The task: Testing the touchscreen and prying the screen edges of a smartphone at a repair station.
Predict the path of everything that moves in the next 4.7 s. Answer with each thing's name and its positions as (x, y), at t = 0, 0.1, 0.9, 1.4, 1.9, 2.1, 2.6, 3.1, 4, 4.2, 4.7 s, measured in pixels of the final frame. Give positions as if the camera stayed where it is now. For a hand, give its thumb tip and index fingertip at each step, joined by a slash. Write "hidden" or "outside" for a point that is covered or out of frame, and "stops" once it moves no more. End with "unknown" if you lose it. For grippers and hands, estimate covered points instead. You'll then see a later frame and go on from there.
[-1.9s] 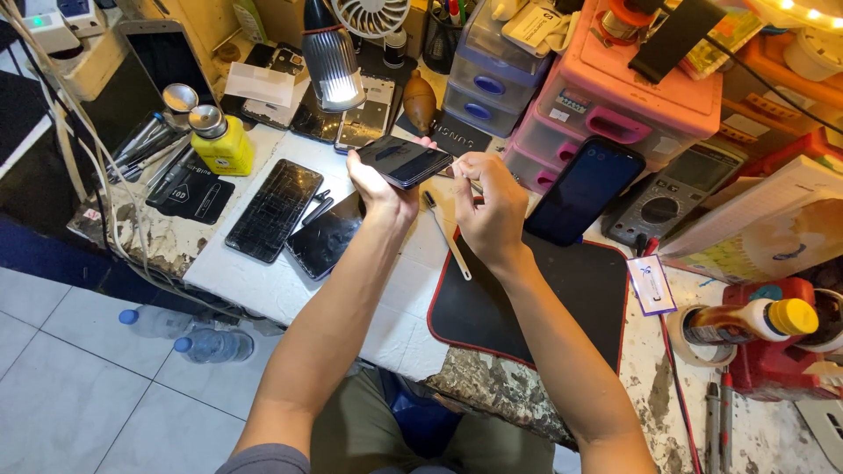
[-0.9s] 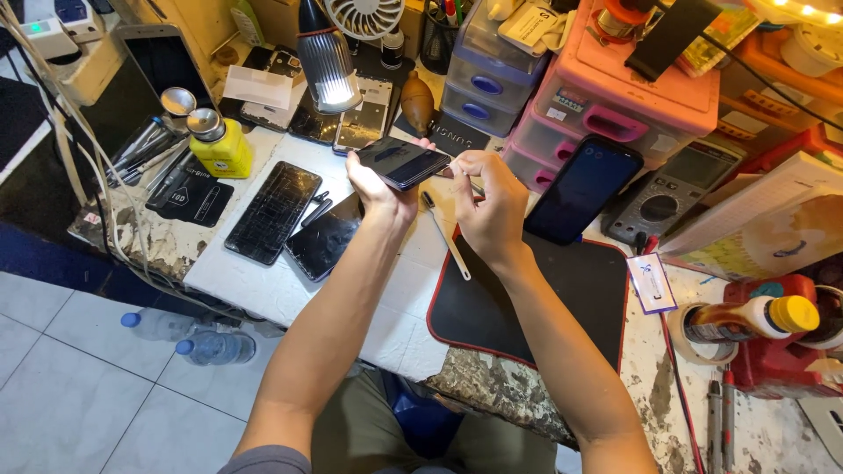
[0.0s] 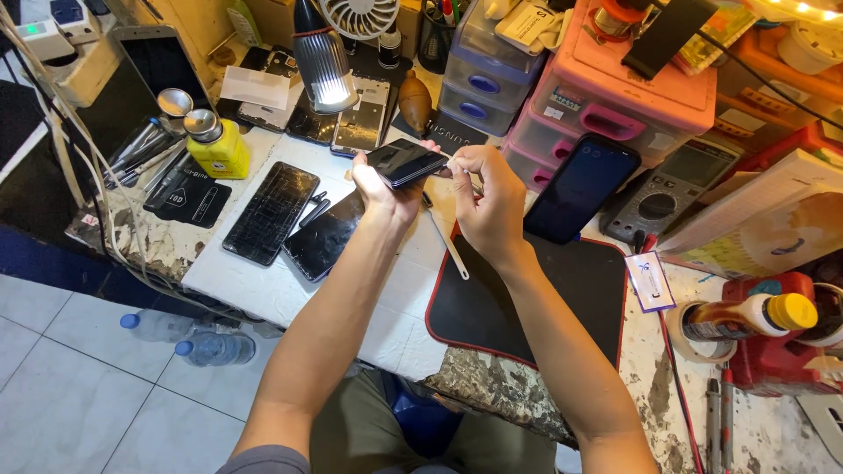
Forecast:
left hand: (362, 155)/(397, 148) (362, 154)/(395, 148) (386, 155)/(422, 156) (378, 151)/(423, 147) (359, 154)/(389, 152) (357, 153)/(386, 152) (358, 154)/(385, 152) (356, 155)/(383, 150) (373, 157)/(402, 153) (375, 155)/(413, 150) (371, 158)/(413, 149)

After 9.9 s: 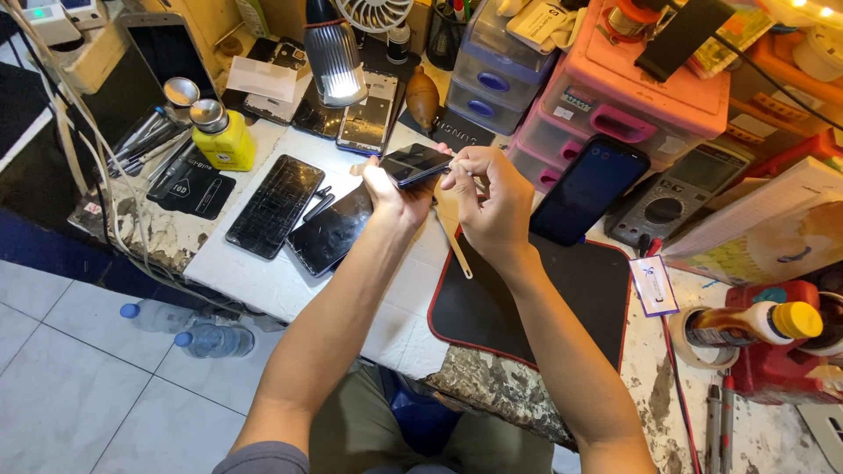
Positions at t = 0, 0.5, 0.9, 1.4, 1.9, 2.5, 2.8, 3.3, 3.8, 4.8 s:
left hand: (377, 157)/(416, 147) (373, 156)/(410, 147) (369, 156)/(402, 148) (369, 158)/(398, 150) (369, 158)/(408, 146) (363, 156)/(397, 148) (368, 160)/(406, 146) (369, 160)/(415, 144) (363, 156)/(399, 145) (373, 156)/(400, 148)

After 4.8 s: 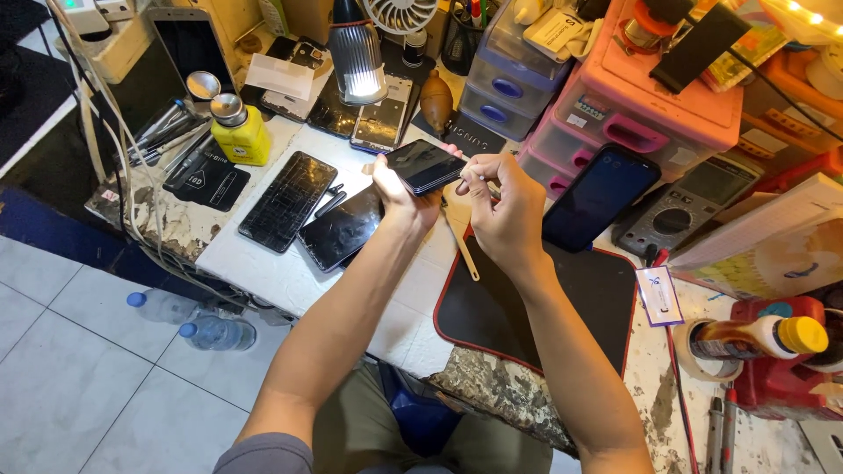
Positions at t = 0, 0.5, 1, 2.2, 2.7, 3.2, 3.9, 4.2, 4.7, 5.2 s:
black smartphone: (424, 166) (424, 166) (433, 158) (424, 156) (418, 168) (409, 162) (503, 221) (504, 242) (521, 237) (524, 235)
thin metal pry tool: (485, 183) (485, 182) (500, 174) (478, 155) hidden hidden hidden hidden hidden hidden
purple-backed smartphone: (342, 226) (342, 226) (342, 226) (342, 226) (342, 226) (342, 226) (342, 226) (380, 213) (371, 216) (278, 186)
left hand: (385, 157)/(413, 150) (383, 156)/(411, 152) (383, 147)/(452, 142) (371, 147)/(415, 135) (380, 153)/(412, 146) (369, 144)/(402, 136) (459, 148)/(489, 131) (416, 221)/(404, 176) (381, 242)/(378, 187) (229, 196)/(303, 158)
right hand: (472, 167)/(470, 181) (472, 167)/(469, 177) (493, 153)/(489, 165) (493, 144)/(498, 146) (480, 148)/(480, 147) (472, 149)/(478, 142) (565, 208)/(492, 223) (573, 231)/(493, 231) (592, 235)/(514, 223) (575, 237)/(500, 216)

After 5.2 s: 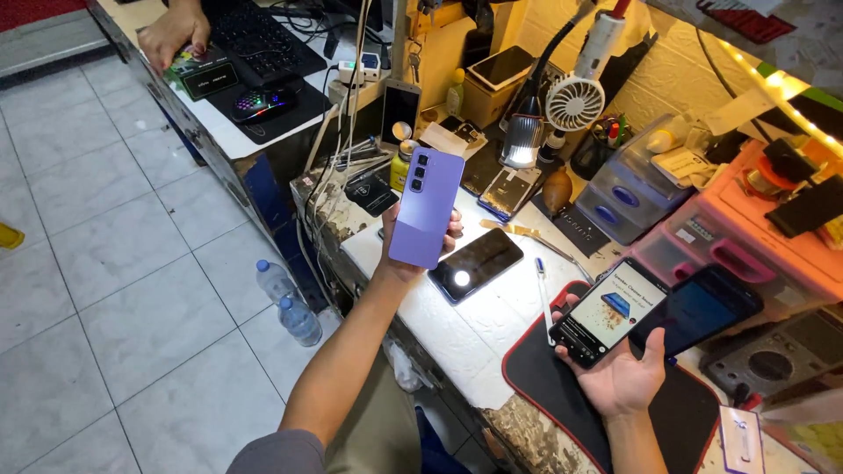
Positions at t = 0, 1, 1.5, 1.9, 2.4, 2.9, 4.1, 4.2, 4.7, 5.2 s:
purple-backed smartphone: (427, 208) (442, 192) (429, 184) (424, 196) (432, 190) (422, 185) (439, 189) (436, 184) (434, 193) (423, 190)
left hand: (397, 203)/(451, 195) (419, 190)/(441, 174) (411, 189)/(422, 172) (415, 182)/(439, 185) (423, 197)/(451, 174) (418, 191)/(436, 205) (436, 188)/(435, 184) (430, 192)/(435, 179) (427, 191)/(420, 152) (428, 189)/(432, 166)
right hand: (659, 326)/(591, 290) (647, 322)/(587, 296) (644, 319)/(584, 293) (646, 319)/(589, 305) (643, 326)/(590, 301) stops

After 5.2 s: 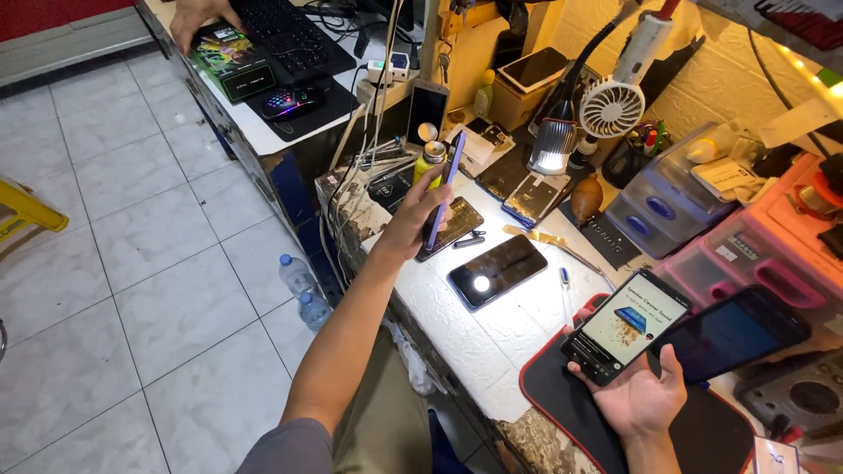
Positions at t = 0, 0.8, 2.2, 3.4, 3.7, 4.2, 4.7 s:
black smartphone: (626, 328) (623, 322) (616, 321) (593, 260) (595, 262) (589, 261) (586, 261)
purple-backed smartphone: (445, 191) (434, 179) (445, 225) (435, 226) stops
left hand: (450, 190)/(456, 166) (427, 176)/(458, 163) (492, 228)/(490, 198) (569, 208)/(638, 236) (567, 210)/(632, 233) (559, 209)/(628, 233) (564, 205)/(633, 254)
right hand: (666, 345)/(613, 313) (663, 338)/(611, 306) (663, 335)/(607, 307) (609, 333)/(599, 306) (604, 334)/(594, 310) (601, 336)/(592, 314) (604, 336)/(591, 316)

